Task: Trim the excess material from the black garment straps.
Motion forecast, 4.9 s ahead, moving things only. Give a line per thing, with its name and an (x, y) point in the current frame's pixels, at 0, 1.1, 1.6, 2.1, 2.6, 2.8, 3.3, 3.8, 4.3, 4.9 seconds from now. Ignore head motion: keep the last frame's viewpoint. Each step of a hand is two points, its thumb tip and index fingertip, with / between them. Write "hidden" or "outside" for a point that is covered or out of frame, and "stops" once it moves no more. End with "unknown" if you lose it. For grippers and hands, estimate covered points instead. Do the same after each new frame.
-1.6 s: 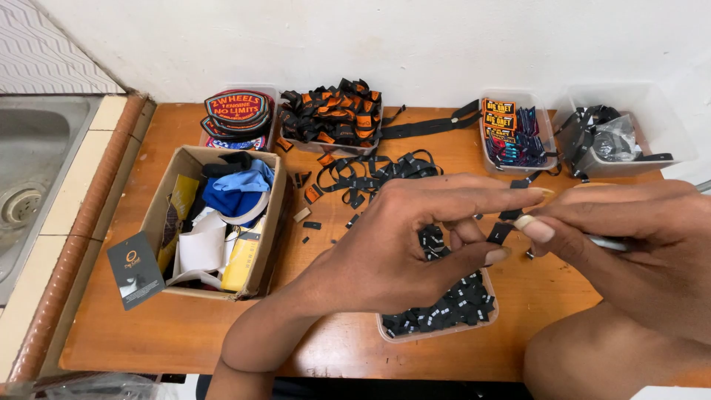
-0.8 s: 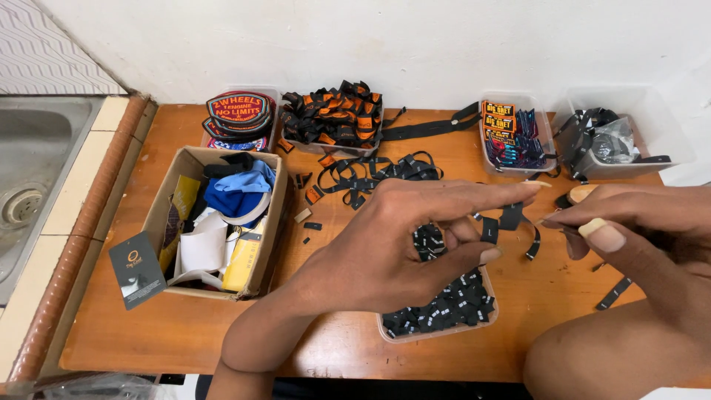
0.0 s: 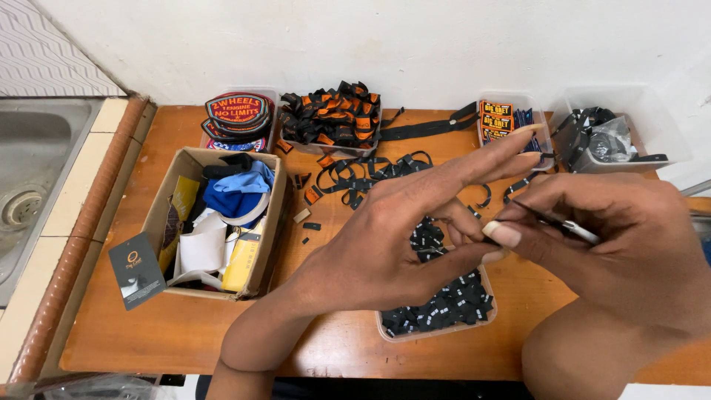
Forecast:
black label strap: (489, 238) (498, 222) (496, 219) (498, 221) (498, 222) (498, 221) (496, 219) (498, 222) (498, 224) (485, 237)
thread snips: (561, 224) (578, 172) (599, 232) (604, 234) (604, 233) (605, 236) (604, 230) (601, 232) (603, 233) (570, 195)
left hand: (498, 243)/(518, 135) (491, 240)/(522, 197) (490, 238)/(518, 191) (486, 239)/(522, 196) (492, 243)/(522, 196) (494, 245)/(520, 196) (490, 239)/(515, 189) (496, 244)/(519, 190) (499, 246)/(520, 192) (499, 254)/(526, 212)
right hand: (496, 225)/(508, 231) (600, 168)/(555, 150) (537, 210)/(521, 238) (530, 206)/(520, 233) (528, 208)/(523, 233) (531, 208)/(527, 240) (551, 209)/(545, 237) (528, 206)/(526, 229) (528, 209)/(526, 234) (587, 186)/(550, 184)

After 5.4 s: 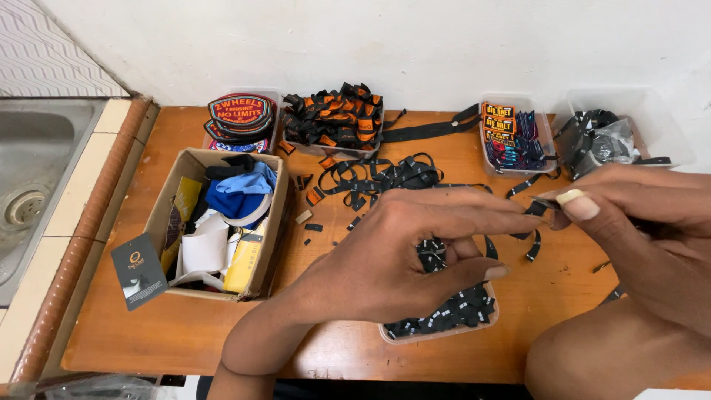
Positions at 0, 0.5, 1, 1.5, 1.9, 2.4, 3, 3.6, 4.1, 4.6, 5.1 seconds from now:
black label strap: (490, 247) (489, 249) (486, 248) (495, 230) (503, 229) (513, 222) (504, 222) (503, 223) (503, 226) (504, 226) (485, 229)
thread snips: (555, 206) (551, 208) (576, 193) (591, 206) (579, 230) (617, 200) (607, 195) (613, 236) stops
left hand: (503, 267)/(539, 226) (500, 268)/(537, 232) (493, 267)/(528, 231) (504, 245)/(519, 160) (506, 232)/(511, 150) (506, 247)/(507, 202) (491, 240)/(527, 192) (493, 245)/(526, 192) (497, 250)/(529, 195) (495, 249)/(528, 197) (496, 247)/(523, 190)
right hand: (571, 192)/(553, 220) (567, 194)/(555, 223) (595, 174)/(559, 191) (564, 212)/(537, 187) (507, 230)/(520, 233) (546, 173)/(551, 189) (628, 180)/(557, 169) (549, 207)/(536, 243) (535, 206)/(533, 237) (537, 211)/(534, 242) (551, 209)/(543, 238)

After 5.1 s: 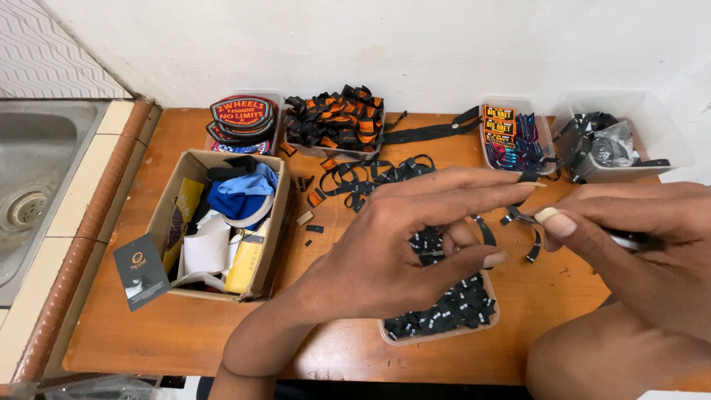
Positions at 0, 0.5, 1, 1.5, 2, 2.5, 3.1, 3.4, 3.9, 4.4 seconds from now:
black label strap: (487, 232) (504, 226) (508, 218) (504, 218) (506, 212) (506, 213) (504, 215) (503, 218) (499, 221) (502, 215)
thread snips: (613, 237) (570, 224) (577, 221) (577, 218) (581, 210) (600, 242) (595, 241) (592, 241) (587, 242) (592, 239)
left hand: (497, 250)/(524, 193) (499, 248)/(522, 185) (509, 244)/(511, 195) (504, 230)/(523, 196) (499, 235)/(517, 187) (497, 232)/(518, 188) (494, 230)/(514, 192) (494, 232)/(517, 193) (493, 234)/(517, 199) (493, 228)/(519, 177)
right hand: (552, 212)/(544, 241) (514, 221)/(526, 233) (520, 206)/(529, 228) (528, 201)/(526, 217) (604, 199)/(533, 198) (539, 215)/(538, 259) (526, 218)/(531, 257) (523, 216)/(537, 259) (520, 223)/(533, 254) (527, 215)/(542, 257)

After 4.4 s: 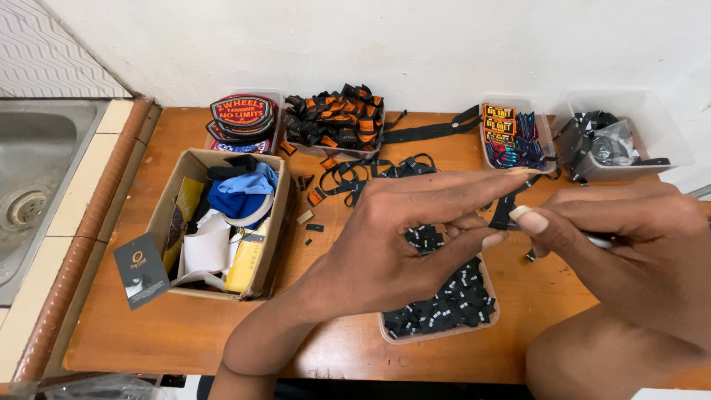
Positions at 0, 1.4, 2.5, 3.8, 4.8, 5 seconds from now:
black label strap: (503, 214) (505, 225) (499, 227) (498, 233) (491, 233) (495, 226)
thread snips: (593, 239) (596, 242) (590, 241) (584, 243) (584, 208) (584, 229)
left hand: (494, 228)/(520, 177) (500, 237)/(523, 203) (496, 237)/(523, 202) (492, 238)/(524, 207) (489, 239)/(518, 165) (495, 236)/(515, 153)
right hand: (528, 214)/(543, 257) (529, 216)/(554, 265) (518, 227)/(543, 257) (513, 232)/(520, 242) (596, 214)/(552, 198) (530, 225)/(521, 208)

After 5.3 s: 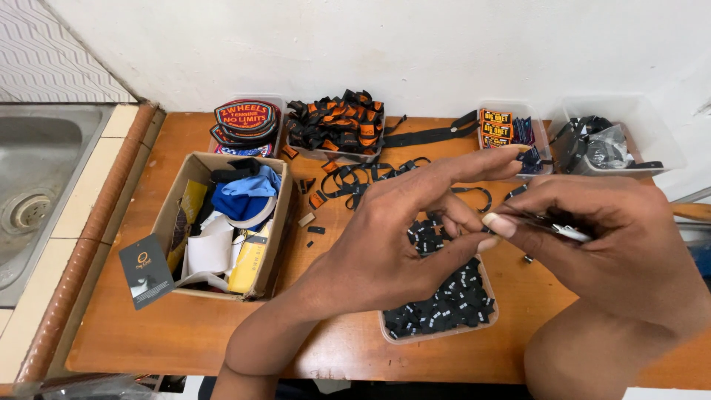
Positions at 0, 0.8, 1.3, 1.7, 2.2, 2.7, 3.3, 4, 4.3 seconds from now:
black label strap: (489, 226) (492, 220) (500, 224) (493, 223) (497, 225) (521, 201) (519, 188) stops
thread snips: (559, 228) (553, 212) (570, 217) (570, 201) (573, 231) (599, 191) (555, 198) (532, 211) (527, 210)
left hand: (488, 236)/(510, 153) (496, 231)/(506, 144) (507, 230)/(511, 136) (501, 235)/(516, 141) (504, 222)/(501, 127) (514, 229)/(512, 215) (501, 208)/(501, 203) (501, 208)/(502, 208) (500, 210)/(500, 209)
right hand: (496, 222)/(502, 226) (508, 209)/(511, 211) (510, 213)/(510, 221) (526, 197)/(527, 200) (514, 222)/(523, 229) (549, 184)/(553, 185) (582, 203)/(543, 176) (550, 215)/(526, 229) (547, 212)/(527, 237)

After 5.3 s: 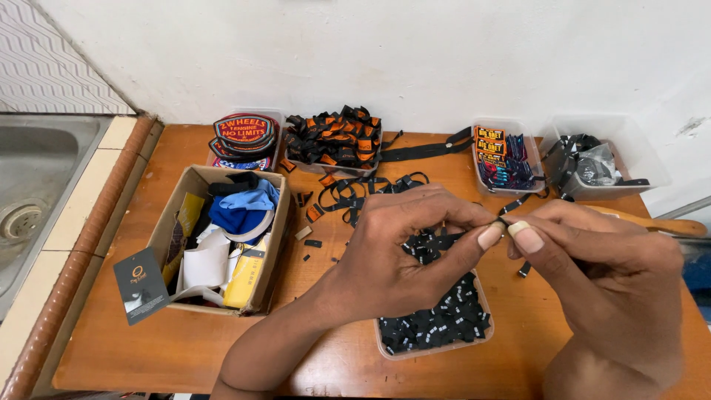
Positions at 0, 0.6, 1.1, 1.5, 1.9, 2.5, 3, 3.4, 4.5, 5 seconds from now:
black label strap: (502, 221) (495, 222) (510, 213) (500, 214) (499, 224) (515, 231) (515, 227) (512, 229) (504, 225) (502, 211)
thread snips: (509, 224) (552, 223) (559, 197) (517, 232) (511, 239) (511, 241) (510, 244) (508, 243) (570, 219) (536, 220)
left hand: (493, 232)/(492, 231) (496, 238)/(506, 180) (490, 237)/(492, 228) (487, 235)/(485, 235) (488, 239)/(492, 246) (493, 246)/(499, 238) (492, 245)/(493, 239) (492, 245)/(494, 240) (491, 247)/(498, 213) (485, 233)/(488, 221)
right hand: (520, 230)/(509, 245) (516, 218)/(511, 220) (560, 209)/(534, 188) (536, 237)/(506, 220) (526, 237)/(509, 265) (528, 237)/(558, 295) (525, 240)/(548, 290) (523, 241)/(528, 279) (534, 211)/(536, 234) (555, 219)/(521, 219)

